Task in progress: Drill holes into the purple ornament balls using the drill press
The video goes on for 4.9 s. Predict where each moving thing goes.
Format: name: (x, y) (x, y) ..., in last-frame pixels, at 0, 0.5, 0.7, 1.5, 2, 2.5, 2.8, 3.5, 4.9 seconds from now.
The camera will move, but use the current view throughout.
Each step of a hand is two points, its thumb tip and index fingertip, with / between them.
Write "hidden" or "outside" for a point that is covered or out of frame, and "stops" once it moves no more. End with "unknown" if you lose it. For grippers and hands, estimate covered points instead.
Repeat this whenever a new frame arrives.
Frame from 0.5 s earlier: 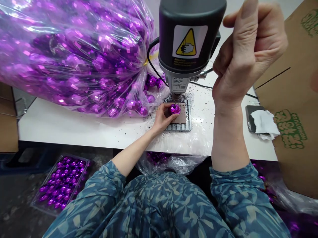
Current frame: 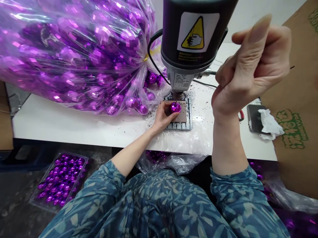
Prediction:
purple ornament ball: hidden hidden hidden hidden hidden hidden (156, 84) (171, 105) (176, 109)
drill press lever handle: (212, 73) (210, 77) (209, 78) (214, 69) (214, 66) (215, 63) (215, 63) (215, 67) (211, 74)
left hand: (180, 113)/(172, 105) (180, 113)/(172, 106) (180, 113)/(173, 105) (180, 113)/(171, 106) (165, 175)/(169, 166) (161, 77)/(160, 76) (160, 89)/(158, 78) (170, 105)/(166, 98) (180, 115)/(174, 103)
right hand: (268, 26)/(230, 45) (251, 62)/(221, 71) (240, 77)/(218, 80) unknown

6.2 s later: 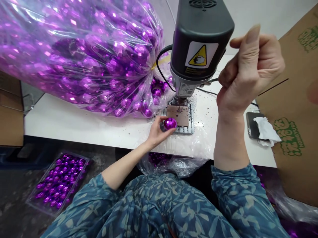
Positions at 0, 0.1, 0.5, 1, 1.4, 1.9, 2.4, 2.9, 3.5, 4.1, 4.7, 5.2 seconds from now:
purple ornament ball: (170, 124) (170, 147) hidden hidden hidden hidden hidden hidden hidden hidden hidden hidden
purple ornament ball: (157, 93) (157, 93) (157, 93) (162, 90) (164, 107) (166, 110) (173, 107) (178, 110) (179, 113) (179, 112) (178, 113) (171, 137)
drill press lever handle: (214, 80) (214, 80) (214, 79) (215, 79) (214, 80) (213, 80) (214, 81) (214, 82) (214, 82) (210, 86) (210, 89) (215, 78)
left hand: (176, 129)/(168, 120) (175, 154)/(171, 141) (163, 111)/(168, 108) (163, 89)/(164, 85) (158, 99)/(163, 102) (162, 105)/(163, 105) (173, 108)/(169, 101) (179, 113)/(175, 104) (182, 118)/(177, 108) (182, 117)/(177, 109) (182, 118)/(177, 109) (176, 142)/(173, 133)
right hand: (279, 20)/(230, 49) (272, 27)/(229, 52) (264, 27)/(231, 51) (261, 29)/(229, 51) (260, 31)/(231, 52) (260, 36)/(230, 54) (259, 37)/(228, 54) (264, 40)/(228, 54) (262, 42)/(228, 58) (243, 75)/(221, 80) (224, 104)/(214, 99) (261, 13)/(231, 41)

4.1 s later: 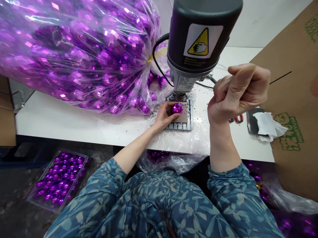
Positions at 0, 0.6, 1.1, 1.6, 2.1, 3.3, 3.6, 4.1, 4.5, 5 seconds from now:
purple ornament ball: (177, 108) (177, 108) (170, 134) hidden hidden hidden hidden hidden hidden hidden
purple ornament ball: hidden hidden hidden hidden hidden (166, 109) (169, 106) (175, 106) (176, 107) (177, 108)
drill press lever handle: (212, 79) (211, 82) (218, 69) (218, 69) (219, 67) (217, 74) stops
left hand: (181, 113)/(176, 105) (181, 115)/(176, 104) (175, 139)/(172, 130) (156, 101)/(163, 99) unknown
right hand: (250, 65)/(224, 71) (227, 98)/(215, 94) outside/(238, 24) outside/(239, 27) outside/(237, 31) (286, 7)/(235, 39) (286, 10)/(233, 39) (276, 13)/(236, 36) (271, 15)/(235, 36) (270, 13)/(236, 37)

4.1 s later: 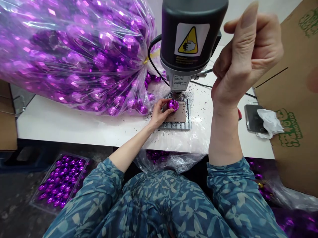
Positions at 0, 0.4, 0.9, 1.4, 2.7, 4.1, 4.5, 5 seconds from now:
purple ornament ball: hidden hidden hidden hidden hidden hidden (156, 94) (166, 104)
drill press lever handle: (209, 71) (208, 71) (208, 71) (205, 76) (209, 66) (212, 60) (210, 62) (210, 65)
right hand: (257, 9)/(225, 34) (253, 12)/(224, 34) (252, 10)/(225, 35) (245, 54)/(219, 65) unknown

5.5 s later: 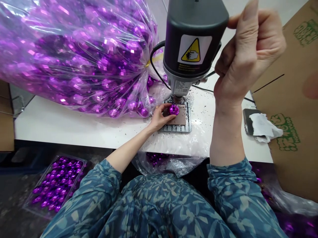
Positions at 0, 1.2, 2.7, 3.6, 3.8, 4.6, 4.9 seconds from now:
purple ornament ball: (174, 110) (175, 112) (158, 168) hidden hidden hidden hidden
drill press lever handle: (211, 73) (207, 83) (210, 75) (212, 73) (212, 72) (209, 76) (211, 76)
left hand: (176, 116)/(171, 106) (180, 117)/(174, 107) (161, 171)/(169, 169) (159, 77)/(160, 72) (160, 86)/(162, 79) (168, 115)/(164, 107) (170, 114)/(168, 107)
right hand: (258, 1)/(227, 30) (240, 79)/(216, 85) outside/(228, 39) (260, 10)/(224, 44) (263, 11)/(225, 44) (264, 15)/(224, 46) (265, 17)/(224, 47)

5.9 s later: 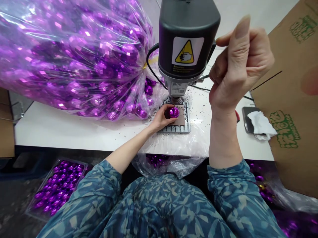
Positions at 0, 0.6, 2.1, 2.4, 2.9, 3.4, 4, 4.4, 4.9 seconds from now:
purple ornament ball: (174, 112) (174, 112) (173, 111) (165, 124) (159, 172) hidden hidden hidden hidden
purple ornament ball: hidden hidden hidden hidden hidden hidden (158, 107) (167, 110) (174, 111)
drill press lever handle: (206, 77) (203, 82) (205, 78) (207, 75) (207, 74) (207, 73) (207, 75) stops
left hand: (178, 119)/(174, 107) (178, 118)/(173, 106) (178, 117)/(171, 106) (172, 132)/(165, 121) (164, 164)/(168, 159) (163, 87)/(161, 86) (152, 100)/(157, 104) (169, 111)/(164, 106) (176, 117)/(172, 106)
right hand: (277, 19)/(217, 53) (239, 60)/(214, 78) (251, 30)/(217, 56) (262, 0)/(218, 43) (259, 2)/(217, 46) (254, 8)/(215, 48) (262, 8)/(216, 48) (253, 15)/(214, 48) (255, 19)/(212, 48)

